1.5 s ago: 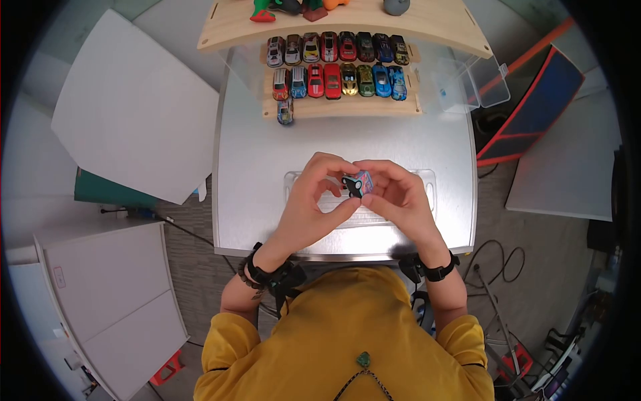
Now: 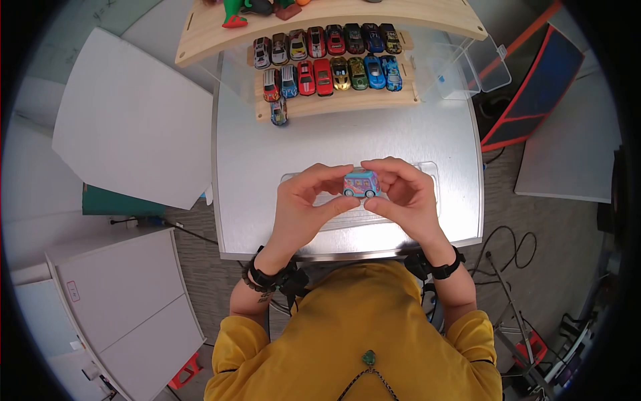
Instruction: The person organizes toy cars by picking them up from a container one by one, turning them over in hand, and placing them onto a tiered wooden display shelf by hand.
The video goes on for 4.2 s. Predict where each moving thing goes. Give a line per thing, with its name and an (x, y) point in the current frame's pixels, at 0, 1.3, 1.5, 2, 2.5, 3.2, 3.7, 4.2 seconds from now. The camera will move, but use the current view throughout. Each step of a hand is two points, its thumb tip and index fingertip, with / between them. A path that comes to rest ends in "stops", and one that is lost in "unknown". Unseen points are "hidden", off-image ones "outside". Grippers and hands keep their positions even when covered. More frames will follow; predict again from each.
right hand: (367, 205)/(363, 163) (365, 201)/(363, 160) (369, 197)/(363, 159) (373, 193)/(362, 160) (374, 192)/(363, 160) (371, 193)/(362, 161) (370, 194)/(361, 163) (367, 200)/(362, 165)

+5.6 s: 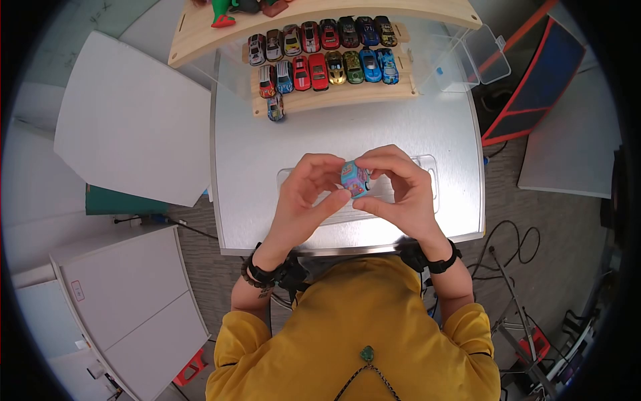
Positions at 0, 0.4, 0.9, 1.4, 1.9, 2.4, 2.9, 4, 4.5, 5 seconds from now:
blue and pink toy van: (355, 178) (365, 176) (366, 183) (363, 188) (364, 188) (364, 188) (360, 192) (363, 184) stops
left hand: (348, 194)/(341, 161) (351, 197)/(347, 176) (351, 198)/(347, 182) (346, 202)/(345, 184) (347, 200)/(345, 185) (347, 201)/(345, 185) (345, 205)/(342, 188) (349, 198)/(348, 176) stops

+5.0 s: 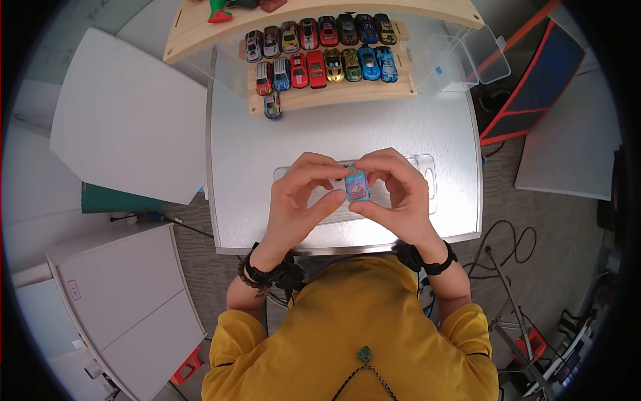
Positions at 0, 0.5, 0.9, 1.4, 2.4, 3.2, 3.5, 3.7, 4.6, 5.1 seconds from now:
blue and pink toy van: (357, 185) (357, 185) (357, 185) (361, 184) (360, 188) (358, 189) (358, 189) (359, 189) (331, 174) (273, 133)
left hand: (343, 198)/(345, 172) (343, 197)/(347, 172) (343, 196)/(346, 171) (346, 198)/(350, 169) (344, 196)/(349, 170) (342, 198)/(350, 172) (341, 198)/(351, 172) (341, 198)/(350, 173) (330, 206)/(308, 150) (279, 156)/(266, 113)
right hand: (351, 210)/(357, 165) (351, 208)/(357, 164) (350, 208)/(357, 165) (352, 204)/(359, 165) (355, 203)/(356, 168) (353, 203)/(354, 172) (352, 203)/(354, 172) (353, 203)/(355, 172) (337, 196)/(324, 152) (282, 155)/(272, 114)

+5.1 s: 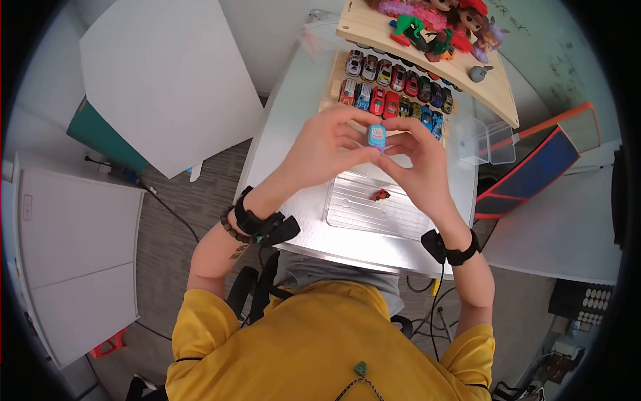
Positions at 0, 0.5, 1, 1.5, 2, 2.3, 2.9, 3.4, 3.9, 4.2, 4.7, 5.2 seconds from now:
blue and pink toy van: (377, 137) (356, 126) (359, 127) (359, 123) (356, 120) stops
small red toy car: (380, 195) (380, 195) (380, 195) (380, 195) (380, 195) (380, 195) (380, 195) (380, 195) (380, 195) (380, 195) (378, 196) (393, 199)
left hand: (375, 157)/(376, 120) (345, 143)/(346, 132) (349, 150)/(353, 133) (353, 149)/(353, 132) (354, 146)/(353, 134) (353, 150)/(352, 131) (356, 153)/(358, 130) (356, 149)/(355, 124) (355, 145)/(353, 123) (349, 146)/(351, 127) (375, 185)/(370, 180) (396, 207)/(409, 177)
right hand: (374, 158)/(384, 123) (359, 140)/(359, 115) (364, 138)/(359, 118) (367, 135)/(365, 118) (368, 137)/(363, 121) (369, 139)/(363, 116) (371, 142)/(363, 125) (372, 141)/(366, 126) (370, 143)/(367, 127) (381, 146)/(377, 131) (398, 214)/(390, 203) (399, 208)/(400, 198)

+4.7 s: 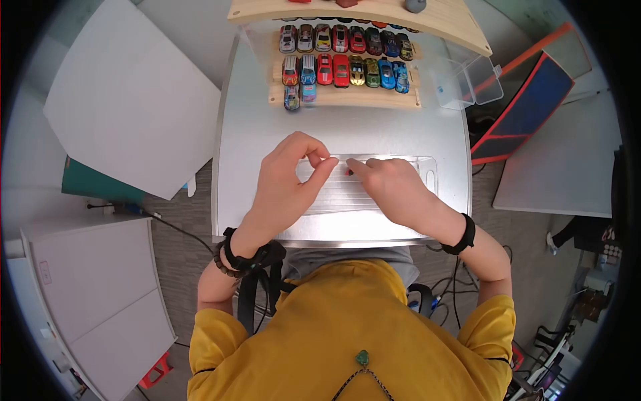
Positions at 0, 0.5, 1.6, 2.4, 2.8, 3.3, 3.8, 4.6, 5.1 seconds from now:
small red toy car: (351, 170) (367, 170) stops
left hand: (331, 164)/(323, 159) (361, 182)/(366, 145) (359, 167)/(366, 152) (366, 174)/(370, 152) (364, 173)/(371, 152) (367, 177)/(374, 155) stops
right hand: (375, 186)/(362, 176) (374, 179)/(371, 167) (376, 173)/(371, 154) (373, 175)/(373, 158) (371, 177)/(374, 157) (371, 178)/(378, 156) (370, 178)/(378, 153) stops

